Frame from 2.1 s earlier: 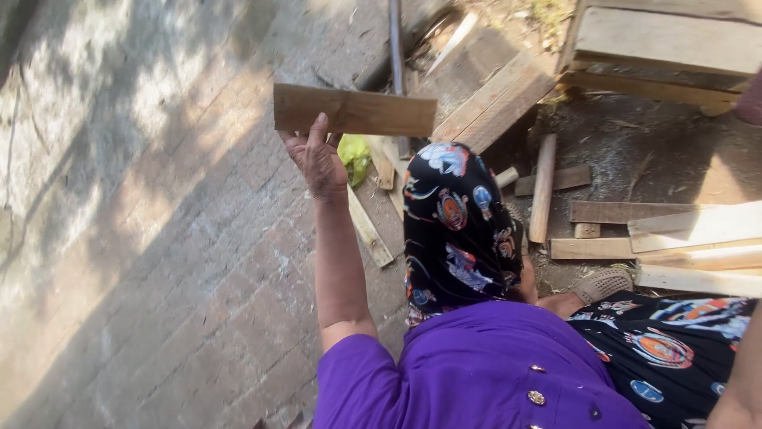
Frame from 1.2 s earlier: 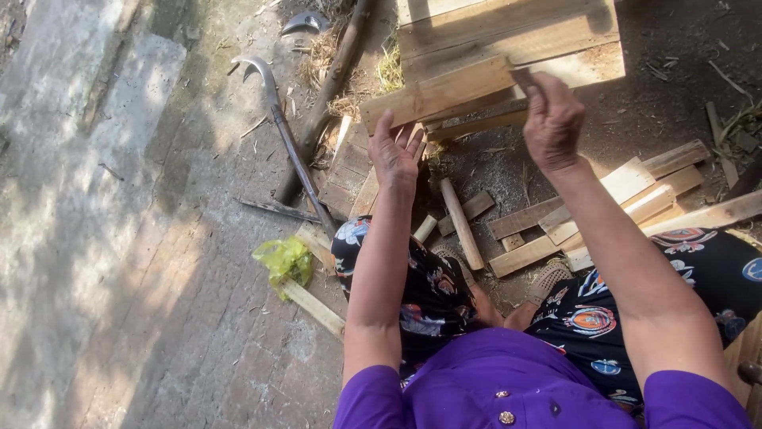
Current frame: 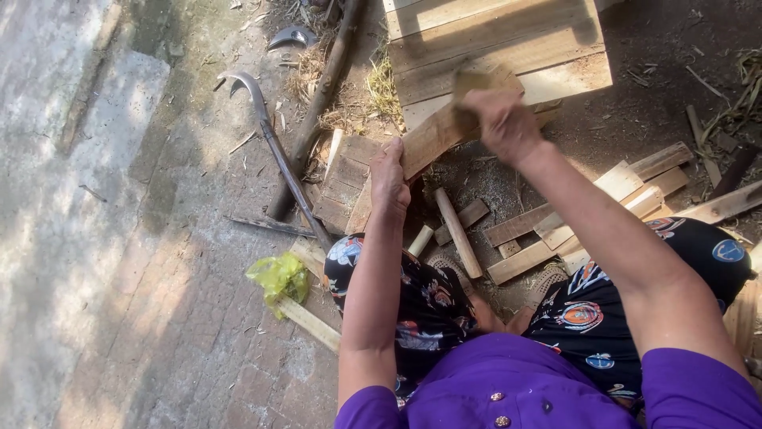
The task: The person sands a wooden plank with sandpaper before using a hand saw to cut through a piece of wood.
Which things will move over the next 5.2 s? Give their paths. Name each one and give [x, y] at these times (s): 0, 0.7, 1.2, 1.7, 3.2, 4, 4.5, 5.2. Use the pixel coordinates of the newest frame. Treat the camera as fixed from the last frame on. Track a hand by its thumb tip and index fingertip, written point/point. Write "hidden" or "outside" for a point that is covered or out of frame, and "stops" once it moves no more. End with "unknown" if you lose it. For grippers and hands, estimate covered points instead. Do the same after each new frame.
thin wooden plank: [452, 124] [452, 121] [453, 119] [461, 119] [481, 112] [494, 100] [500, 99] [493, 105]
piece of sandpaper: [476, 91] [477, 103] [516, 80] [548, 76] [468, 117] [455, 125] [519, 63] [507, 78]
left hand: [394, 140]/[401, 140] [392, 142]/[397, 147] [395, 145]/[406, 145] [399, 147]/[407, 145] [427, 148]/[428, 143] [435, 152]/[436, 142] [443, 148]/[441, 153] [439, 147]/[438, 154]
right hand: [479, 94]/[468, 96] [496, 120]/[485, 118] [520, 96]/[509, 99] [540, 88]/[525, 90] [485, 135]/[469, 127] [473, 143]/[456, 133] [527, 84]/[513, 77] [522, 99]/[506, 86]

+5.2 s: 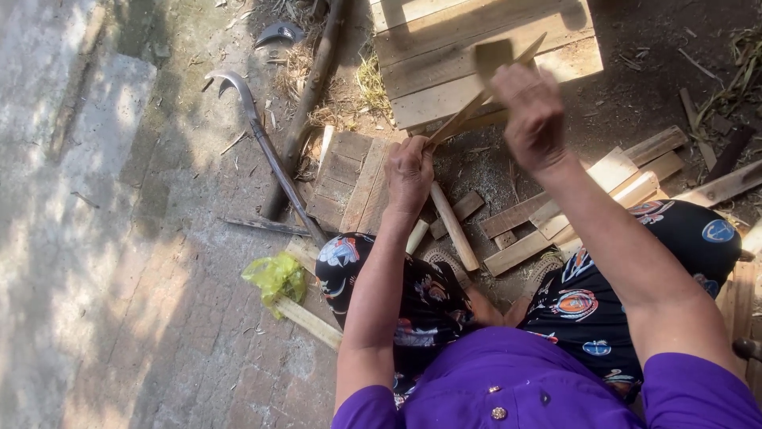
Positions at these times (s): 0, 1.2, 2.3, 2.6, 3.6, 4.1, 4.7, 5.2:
thin wooden plank: [482, 95] [478, 96] [474, 88] [478, 94] [484, 85] [455, 178] [427, 115] [433, 108]
piece of sandpaper: [495, 67] [517, 37] [436, 109] [526, 43] [475, 107] [471, 199] [552, 54] [433, 109]
left hand: [429, 140]/[429, 147] [424, 147]/[424, 154] [426, 149]/[429, 155] [424, 145]/[428, 154] [447, 155]/[446, 150] [415, 166]/[410, 99] [375, 138]/[343, 125] [383, 137]/[362, 144]
right hand: [511, 88]/[494, 75] [526, 66]/[512, 67] [465, 119]/[445, 118] [533, 73]/[511, 66] [496, 111]/[484, 92] [484, 187]/[469, 193] [552, 70]/[542, 57] [447, 130]/[434, 119]

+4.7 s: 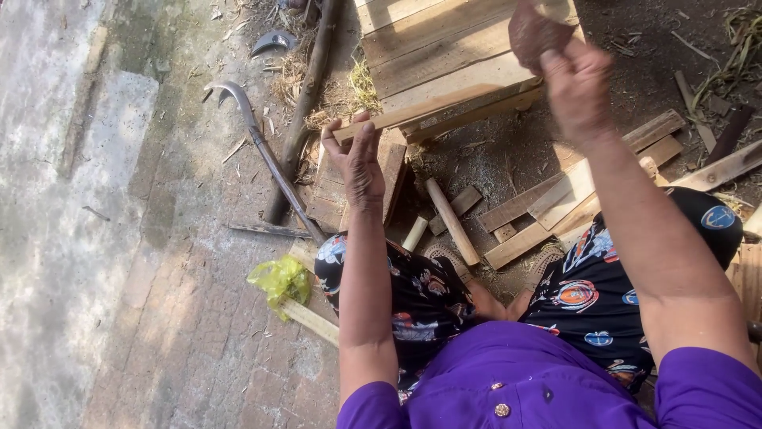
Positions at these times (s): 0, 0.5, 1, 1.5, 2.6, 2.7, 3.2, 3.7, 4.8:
thin wooden plank: [419, 107] [425, 100] [426, 102] [428, 100] [433, 103] [432, 107] [434, 99] [436, 106] [439, 99]
piece of sandpaper: [538, 38] [425, 102] [423, 101] [434, 87] [456, 77] [490, 50] [496, 45] [513, 54] [535, 38]
left hand: [368, 133]/[337, 122] [376, 132]/[357, 140] [383, 122]/[362, 141] [380, 133]/[361, 142] [388, 135]/[368, 142] [387, 136]/[368, 143] [390, 136]/[367, 140] [401, 138]/[366, 138] [396, 133]/[376, 140]
right hand: [539, 55]/[529, 42] [440, 122]/[426, 111] [447, 120]/[423, 109] [458, 99]/[434, 84] [474, 87]/[456, 86] [502, 67]/[479, 71] [501, 66]/[484, 70] [519, 63]/[502, 70] [530, 60]/[517, 49]

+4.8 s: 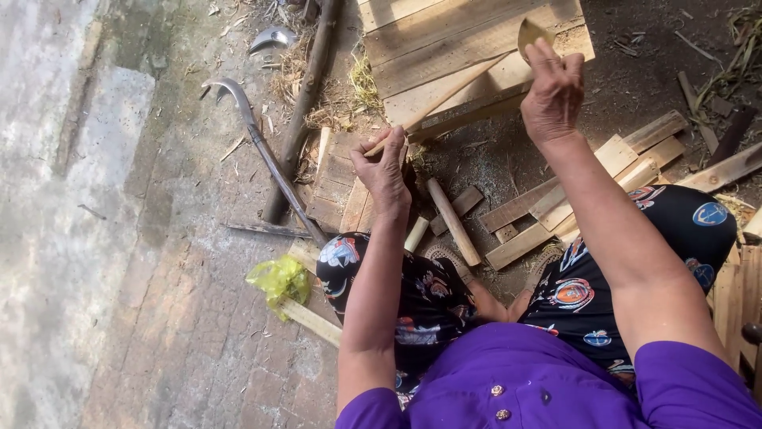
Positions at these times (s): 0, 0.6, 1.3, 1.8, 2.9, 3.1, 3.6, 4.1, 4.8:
thin wooden plank: [438, 102] [438, 105] [438, 106] [442, 104] [456, 105] [453, 118] [449, 123] [450, 119] [443, 116]
piece of sandpaper: [535, 42] [515, 34] [436, 92] [537, 27] [442, 94] [499, 54] [496, 59] [452, 111] [502, 72]
left hand: [395, 137]/[374, 144] [386, 136]/[374, 149] [396, 129]/[375, 143] [383, 133]/[389, 138] [420, 149]/[416, 126] [419, 154]/[419, 131] [407, 157]/[407, 137] [401, 157]/[399, 140] [396, 156]/[396, 142]
right hand: [530, 63]/[517, 53] [520, 70]/[508, 58] [468, 111]/[443, 99] [551, 59]/[537, 40] [466, 105]/[445, 103] [505, 73]/[489, 75] [498, 75]/[486, 80] [477, 130]/[451, 133] [502, 88]/[488, 97]

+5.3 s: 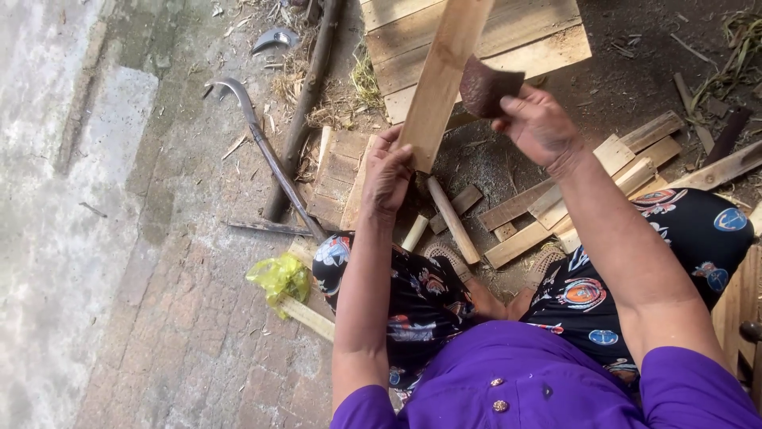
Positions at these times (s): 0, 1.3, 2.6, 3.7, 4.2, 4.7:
thin wooden plank: [448, 67] [456, 159] [439, 113] [498, 71] [497, 79] [482, 84]
piece of sandpaper: [489, 89] [479, 158] [507, 67] [530, 16] [532, 15] [489, 80]
left hand: [411, 146]/[403, 128] [425, 151]/[428, 128] [377, 139]/[386, 136] [503, 66]/[506, 27] [499, 75]/[517, 61] [485, 74]/[491, 61]
right hand: [504, 97]/[494, 82] [500, 155]/[486, 162] [504, 81]/[491, 86] [531, 59]/[522, 38] [535, 57]/[514, 41] [499, 110]/[480, 99]

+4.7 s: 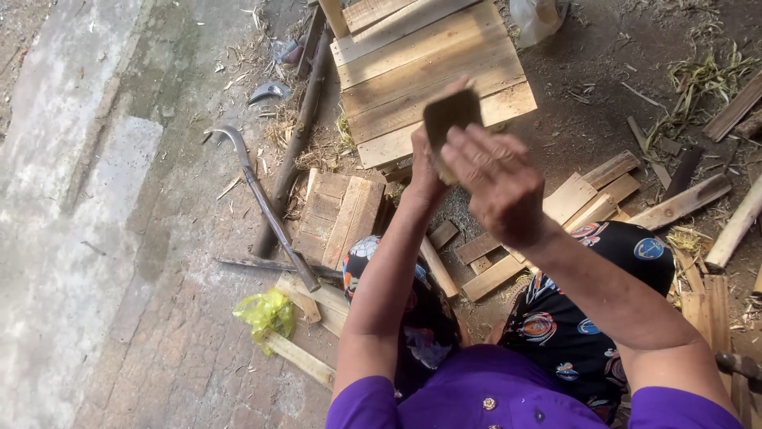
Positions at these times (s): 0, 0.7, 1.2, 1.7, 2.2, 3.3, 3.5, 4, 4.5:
thin wooden plank: [452, 131] [448, 138] [437, 143] [430, 125] [429, 130] [437, 130] [441, 148] [473, 190] [473, 198]
piece of sandpaper: [454, 129] [458, 87] [443, 116] [423, 158] [411, 173] [409, 162] [468, 143] [537, 100] [541, 104]
left hand: [454, 123]/[460, 111] [450, 123]/[456, 116] [458, 125]/[447, 110] [436, 128]/[439, 91] [450, 115]/[442, 83] [464, 137]/[447, 114] [463, 138]/[457, 107] [484, 153]/[493, 147] [484, 171]/[495, 159]
right hand: [464, 153]/[447, 144] [469, 116]/[454, 108] [451, 145]/[436, 135] [440, 174]/[426, 167] [437, 186]/[416, 178] [440, 177]/[416, 172] [490, 172]/[462, 162] [546, 123]/[529, 112] [551, 131]/[536, 114]

